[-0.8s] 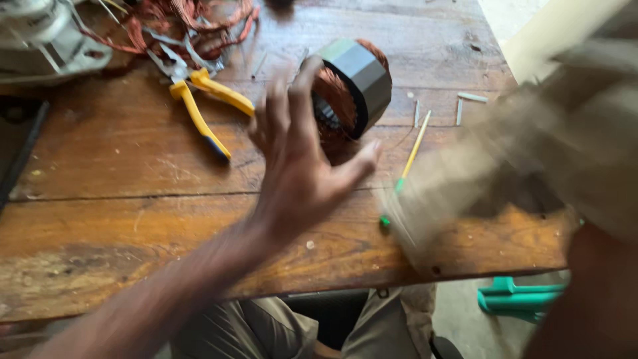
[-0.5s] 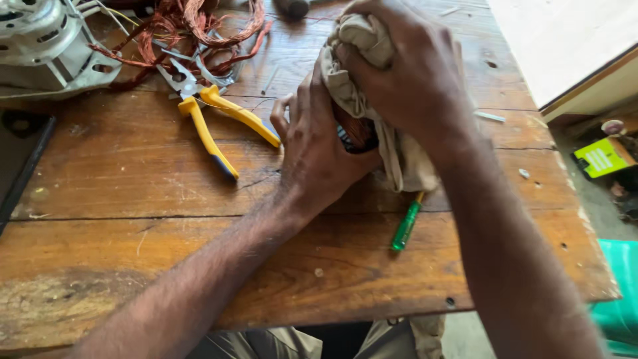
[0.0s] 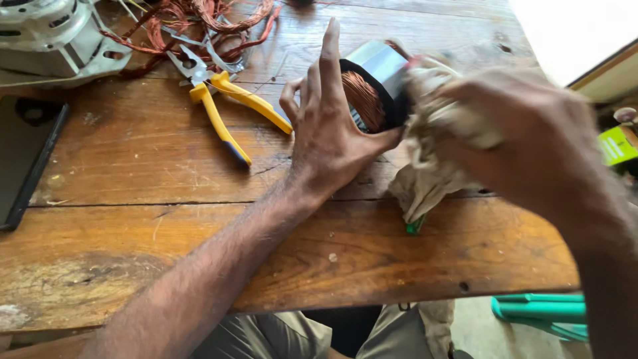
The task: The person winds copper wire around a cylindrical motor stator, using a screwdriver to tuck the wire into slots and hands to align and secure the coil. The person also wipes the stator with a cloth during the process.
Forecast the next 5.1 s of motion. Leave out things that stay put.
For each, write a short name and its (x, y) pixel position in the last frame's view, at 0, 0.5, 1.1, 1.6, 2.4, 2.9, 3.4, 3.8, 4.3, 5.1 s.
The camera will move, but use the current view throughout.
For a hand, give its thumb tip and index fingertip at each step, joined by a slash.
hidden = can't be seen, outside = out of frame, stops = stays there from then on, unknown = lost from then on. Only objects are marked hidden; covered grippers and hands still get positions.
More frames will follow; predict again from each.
motor stator with copper windings: (373, 87) (369, 97) (372, 99) (375, 100) (360, 94) (340, 103) (341, 107) (345, 107) (348, 108) (350, 109)
beige cloth rag: (444, 135) (599, 116) (381, 115) (441, 150) (518, 139) stops
left hand: (412, 138)/(324, 28) (323, 45)/(311, 34) (353, 93)/(359, 48) (353, 76)/(366, 39) (358, 150)/(348, 47) (327, 131)/(313, 58) (307, 135)/(298, 69) (311, 137)/(303, 71) (327, 151)/(312, 78) (325, 143)/(318, 77)
right hand: (442, 120)/(454, 85) (621, 100)/(637, 94) (370, 105)/(390, 70) (493, 149)/(528, 139) (474, 114)/(500, 88) (329, 166)/(342, 157) (339, 163)/(346, 156) (345, 163)/(352, 153) (351, 161)/(352, 143) (351, 157)/(363, 156)

